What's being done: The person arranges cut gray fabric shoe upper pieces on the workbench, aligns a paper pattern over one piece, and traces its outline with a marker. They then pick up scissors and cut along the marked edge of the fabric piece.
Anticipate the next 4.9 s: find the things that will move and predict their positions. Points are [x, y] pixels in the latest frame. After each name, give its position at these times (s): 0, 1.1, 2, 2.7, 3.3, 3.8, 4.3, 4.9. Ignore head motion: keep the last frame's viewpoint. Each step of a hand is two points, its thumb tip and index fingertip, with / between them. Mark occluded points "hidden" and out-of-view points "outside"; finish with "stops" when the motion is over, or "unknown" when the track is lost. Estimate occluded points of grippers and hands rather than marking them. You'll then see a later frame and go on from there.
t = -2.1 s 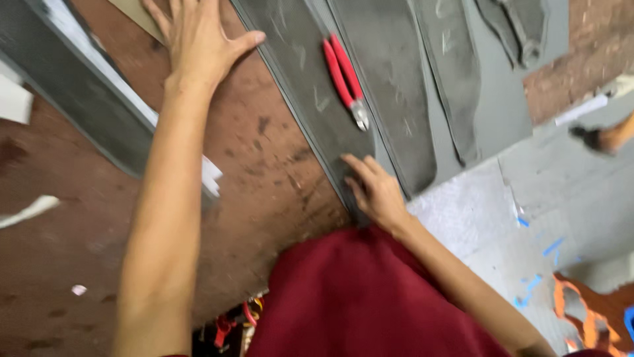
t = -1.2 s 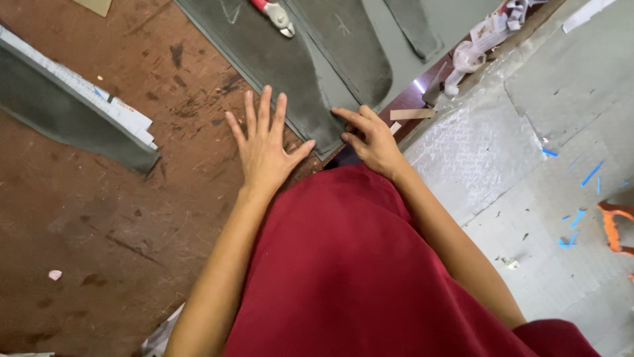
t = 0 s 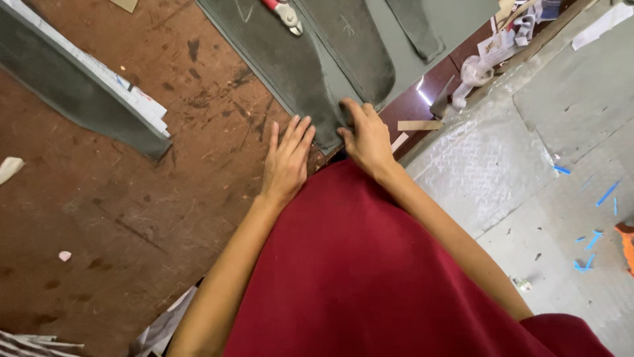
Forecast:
left hand: [307, 148]/[312, 125] [322, 126]/[324, 89] [322, 134]/[325, 88] [323, 134]/[325, 88] [324, 133]/[326, 88] [324, 134]/[326, 88] [323, 137]/[327, 87] [324, 143]/[326, 87]
right hand: [340, 131]/[343, 102] [341, 138]/[334, 116] [363, 80]/[383, 35] [381, 79]/[398, 62] [391, 90]/[402, 65] [374, 112]/[394, 59] [353, 128]/[360, 84] [355, 146]/[341, 125]

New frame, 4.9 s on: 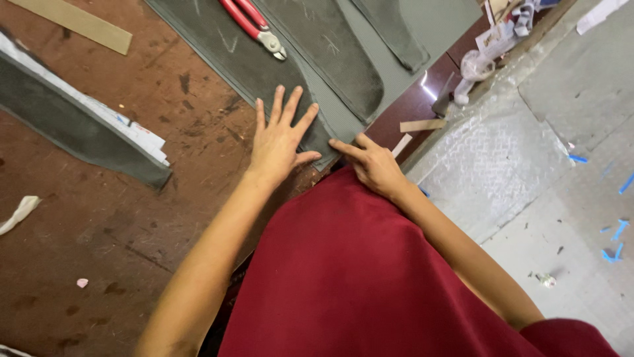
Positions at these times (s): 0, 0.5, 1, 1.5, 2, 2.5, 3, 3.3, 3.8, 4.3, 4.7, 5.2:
steel combination wrench: hidden outside outside outside outside [293, 115] [305, 125] stops
left hand: [318, 159]/[315, 105] [317, 158]/[314, 106] [316, 157]/[314, 103] [321, 153]/[277, 105] [321, 155]/[272, 108] [317, 158]/[273, 108] [319, 162]/[273, 111] [260, 106]/[227, 78] outside outside outside outside
right hand: [349, 160]/[333, 141] [337, 157]/[326, 130] [342, 133]/[332, 112] unknown

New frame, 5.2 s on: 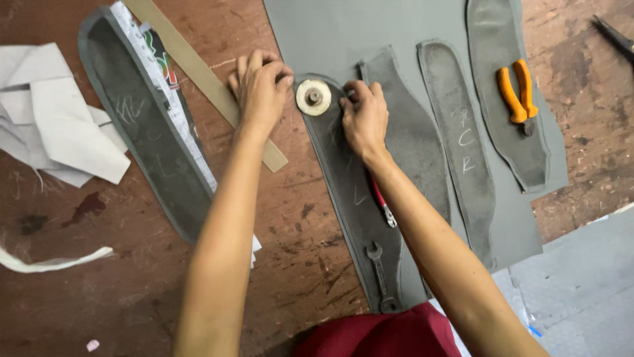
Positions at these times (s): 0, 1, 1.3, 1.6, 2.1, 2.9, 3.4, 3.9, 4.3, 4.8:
large black tailor's scissors: [618, 39] [618, 39] [618, 39] [618, 39] [618, 39] hidden hidden [582, 239] outside outside
left hand: [297, 77]/[294, 70] [297, 72]/[293, 69] [298, 73]/[292, 71] [292, 74]/[285, 59] [349, 225]/[346, 212] [396, 296]/[402, 261] [400, 291]/[402, 255] [393, 295]/[400, 258] [387, 295]/[397, 261] [386, 293]/[396, 258]
right hand: [339, 88]/[343, 75] [305, 93]/[305, 72] [307, 86]/[308, 67] [374, 127]/[376, 111] [485, 231]/[484, 224] unknown

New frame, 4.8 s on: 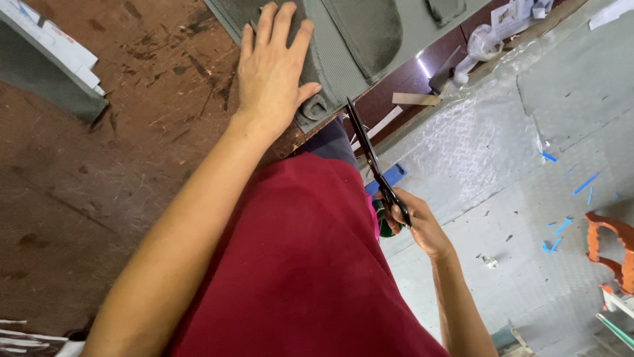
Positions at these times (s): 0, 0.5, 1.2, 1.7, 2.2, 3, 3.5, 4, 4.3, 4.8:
large black tailor's scissors: [377, 174] [380, 158] [364, 137] [349, 125] [341, 113] [332, 99] [326, 81] [329, 60] [332, 43] [328, 2]
left hand: [315, 90]/[306, 21] [316, 90]/[307, 21] [313, 79]/[309, 20] stops
right hand: [395, 204]/[376, 198] [390, 197]/[380, 185] [383, 185]/[372, 174] [367, 180]/[357, 172] [356, 170]/[345, 163] [344, 155]/[333, 149] [345, 142]/[333, 139] [349, 129]/[338, 126] [354, 120]/[343, 117] [362, 100]/[349, 99]

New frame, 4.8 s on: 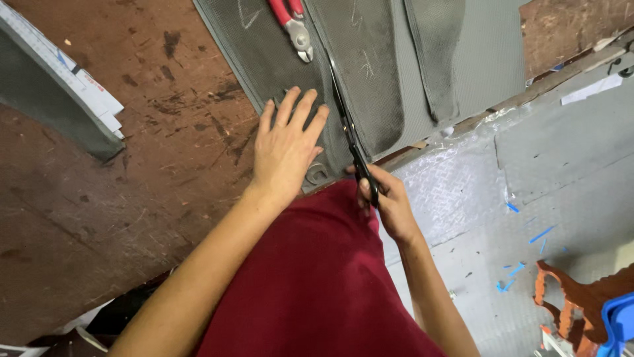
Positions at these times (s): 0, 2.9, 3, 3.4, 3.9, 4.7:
large black tailor's scissors: [350, 131] [339, 54] [337, 51] [332, 34] [323, 11] outside
right hand: [361, 182]/[350, 174] [359, 107]/[349, 104] [357, 104]/[347, 100] [351, 90]/[342, 85] [342, 69]/[334, 67] [327, 29]/[320, 31]

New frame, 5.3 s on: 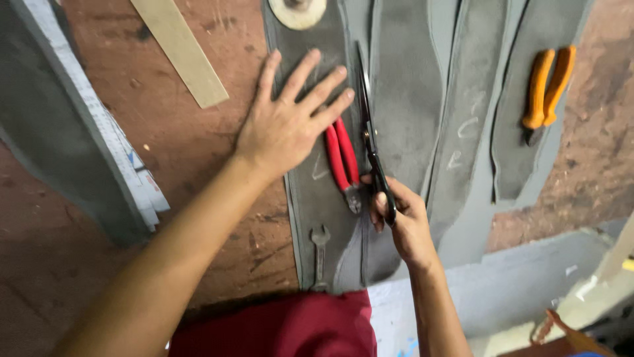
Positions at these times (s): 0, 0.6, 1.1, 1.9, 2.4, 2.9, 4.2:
large black tailor's scissors: [371, 137] [373, 108] [381, 84] [395, 50] [409, 20] outside [505, 8]
right hand: [377, 193]/[365, 180] [383, 168]/[370, 157] [399, 146]/[385, 137] [428, 108]/[414, 100] [458, 72]/[437, 64] [487, 29]/[460, 28] [510, 70]/[504, 64]

